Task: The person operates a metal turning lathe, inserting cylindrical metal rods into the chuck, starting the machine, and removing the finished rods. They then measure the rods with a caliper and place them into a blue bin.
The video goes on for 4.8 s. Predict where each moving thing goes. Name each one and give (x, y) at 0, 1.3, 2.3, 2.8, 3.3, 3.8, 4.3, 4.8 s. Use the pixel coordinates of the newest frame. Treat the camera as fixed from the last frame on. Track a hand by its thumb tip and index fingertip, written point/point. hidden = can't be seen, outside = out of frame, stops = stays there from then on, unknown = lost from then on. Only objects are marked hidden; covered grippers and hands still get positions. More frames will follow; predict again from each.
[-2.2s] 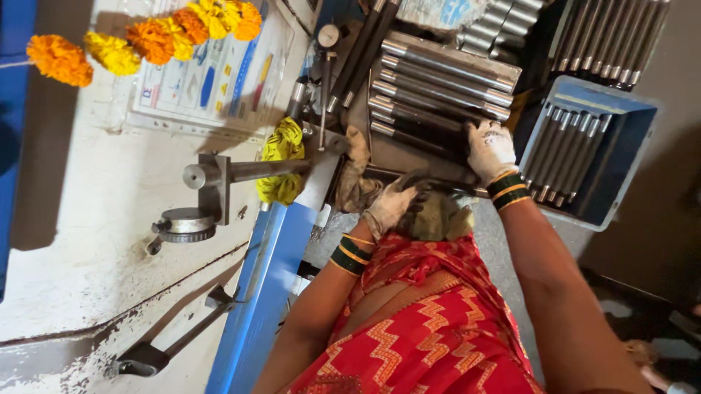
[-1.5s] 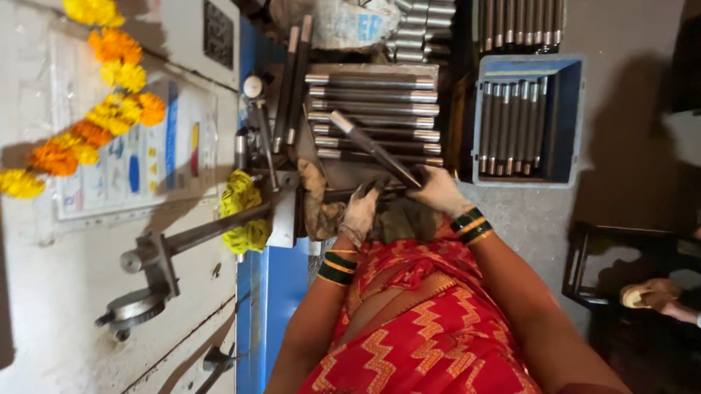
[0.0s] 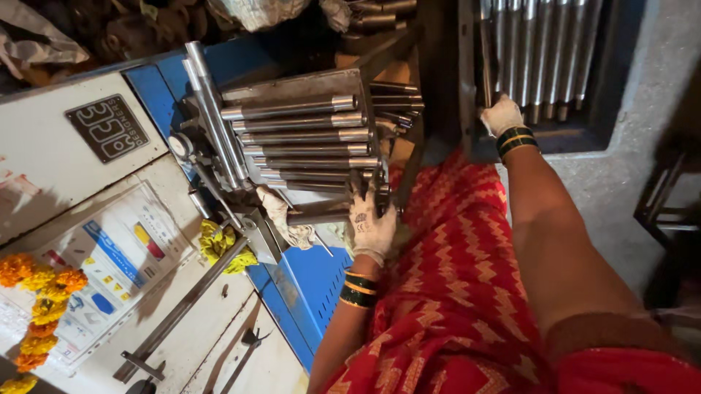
dark steel rod with shiny ends: (486, 60) (474, 92) (474, 92) (474, 92) (474, 92) (474, 92) hidden hidden
pair of dark steel rods: (328, 162) (328, 162) (329, 165) (328, 169) (340, 181) (432, 140) (519, 98) (505, 60)
left hand: (393, 201)/(373, 176) (349, 190)/(351, 166) (349, 207)/(353, 189) (341, 197)/(342, 177) (341, 218)/(330, 209) (374, 189)/(400, 180) (418, 198)/(444, 188) (428, 190)/(446, 182)
right hand: (489, 119)/(487, 112) (382, 182)/(387, 156) (381, 192)/(366, 165) (377, 198)/(364, 164) (390, 222)/(384, 191) (445, 221)/(459, 193) (503, 163)/(519, 160) (483, 124)/(538, 108)

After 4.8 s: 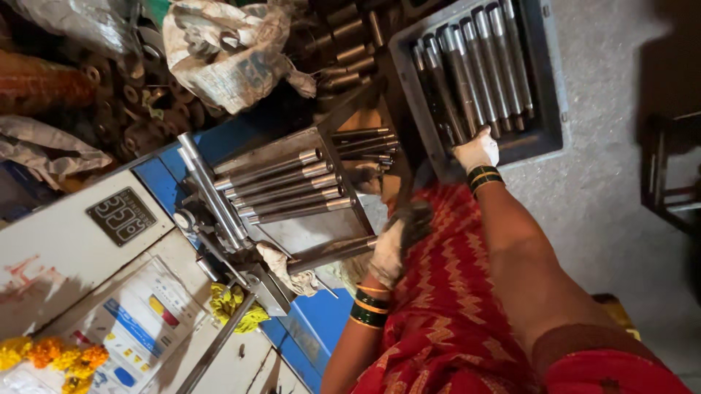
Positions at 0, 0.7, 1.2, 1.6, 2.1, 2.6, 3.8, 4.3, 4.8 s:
pair of dark steel rods: (294, 205) (294, 205) (294, 205) (294, 205) (289, 204) (292, 207) (474, 154) (477, 88) (467, 77)
left hand: (407, 213)/(422, 203) (418, 222)/(433, 212) (416, 214)/(435, 201) (371, 217)/(388, 199) (322, 230)/(331, 215) (308, 236)/(314, 223) (359, 206)/(377, 199) (383, 197)/(403, 184) (420, 212)/(434, 195)
right hand: (446, 145)/(492, 121) (463, 142)/(467, 130) (455, 142)/(463, 130) (397, 180)/(404, 159) (332, 225)/(302, 200) (339, 226)/(306, 196) (470, 212)/(501, 189) (477, 144)/(501, 132) (464, 136)/(497, 100)

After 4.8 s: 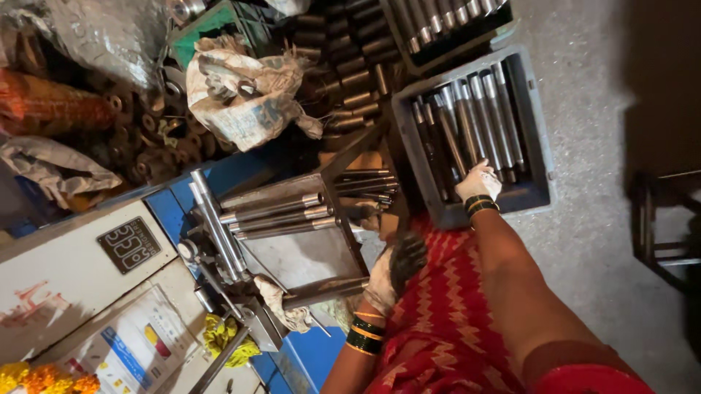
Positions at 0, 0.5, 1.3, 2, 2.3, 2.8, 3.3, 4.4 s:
pair of dark steel rods: (464, 129) (481, 130) (483, 148) (483, 148) (483, 148) (483, 148) hidden hidden
pair of dark steel rods: (283, 222) (283, 222) (275, 226) (279, 246) (295, 254) (416, 249) (499, 201) (480, 130)
left hand: (417, 254)/(431, 239) (396, 244)/(416, 233) (320, 282)/(332, 267) (323, 284)/(339, 275) (329, 301)/(346, 286) (354, 263)/(373, 255) (396, 248)/(417, 238) (410, 268)/(431, 260)
right hand: (461, 183)/(493, 151) (458, 188)/(465, 174) (318, 231)/(303, 197) (328, 254)/(303, 227) (339, 269)/(330, 236) (479, 281)/(475, 251) (503, 249)/(530, 226) (489, 179)/(503, 162)

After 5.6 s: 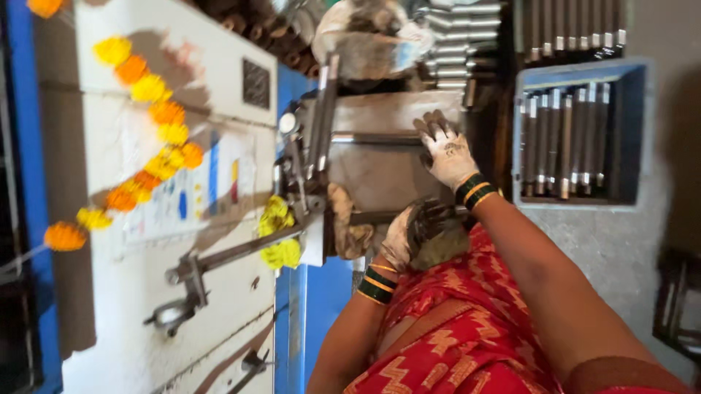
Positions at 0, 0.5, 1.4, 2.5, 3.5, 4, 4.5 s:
dark steel rod with shiny ends: (383, 139) (397, 147) (561, 161) (609, 139) (563, 159) (603, 142) hidden
left hand: (420, 201)/(443, 195) (399, 205)/(419, 197) (506, 181)/(526, 182) (506, 203)/(522, 207) (490, 234)/(508, 231) (495, 224)/(515, 222) (454, 241)/(476, 229)
right hand: (421, 157)/(416, 120) (437, 159)/(428, 142) (560, 202)/(569, 191) (597, 189)/(593, 180) (551, 199)/(555, 197) (577, 177)/(584, 170) (550, 251)/(562, 241)

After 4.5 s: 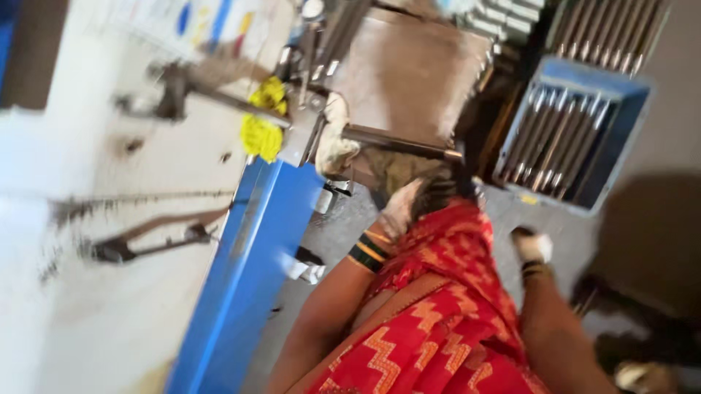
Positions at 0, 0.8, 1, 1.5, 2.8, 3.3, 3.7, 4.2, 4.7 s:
dark steel rod with shiny ends: (348, 31) (348, 31) (348, 31) (348, 31) (366, 24) (352, 14) (345, 68) (392, 110) (397, 128)
left hand: (431, 173)/(454, 168) (312, 212)/(325, 196) (299, 193)/(316, 183) (297, 182)/(309, 170) (320, 155)/(325, 137) (316, 160)/(321, 142) (322, 169)/(336, 157) (332, 180)/(336, 165) (308, 174)/(322, 164)
right hand: (505, 216)/(517, 213) (418, 154)/(423, 142) (396, 133)/(397, 121) (381, 94)/(385, 90) outside outside (327, 81)/(330, 67) (379, 126)/(378, 118) (385, 142)/(383, 131)

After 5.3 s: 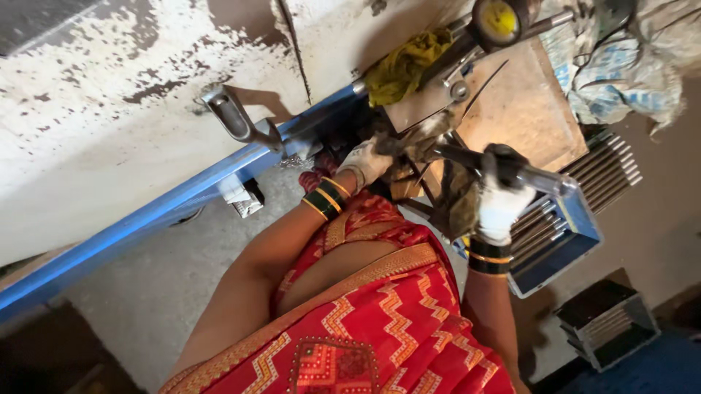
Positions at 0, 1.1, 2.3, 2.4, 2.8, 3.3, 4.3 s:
dark steel rod with shiny ends: (498, 167) (440, 111) (451, 85) stops
left hand: (394, 152)/(389, 148) (413, 134)/(407, 117) (413, 104)/(415, 90) (413, 103)/(416, 89) (415, 98)/(417, 88) (416, 103)/(415, 89) (413, 105)/(413, 91)
right hand: (485, 158)/(498, 150) (406, 119)/(417, 102) (412, 89)/(426, 69) stops

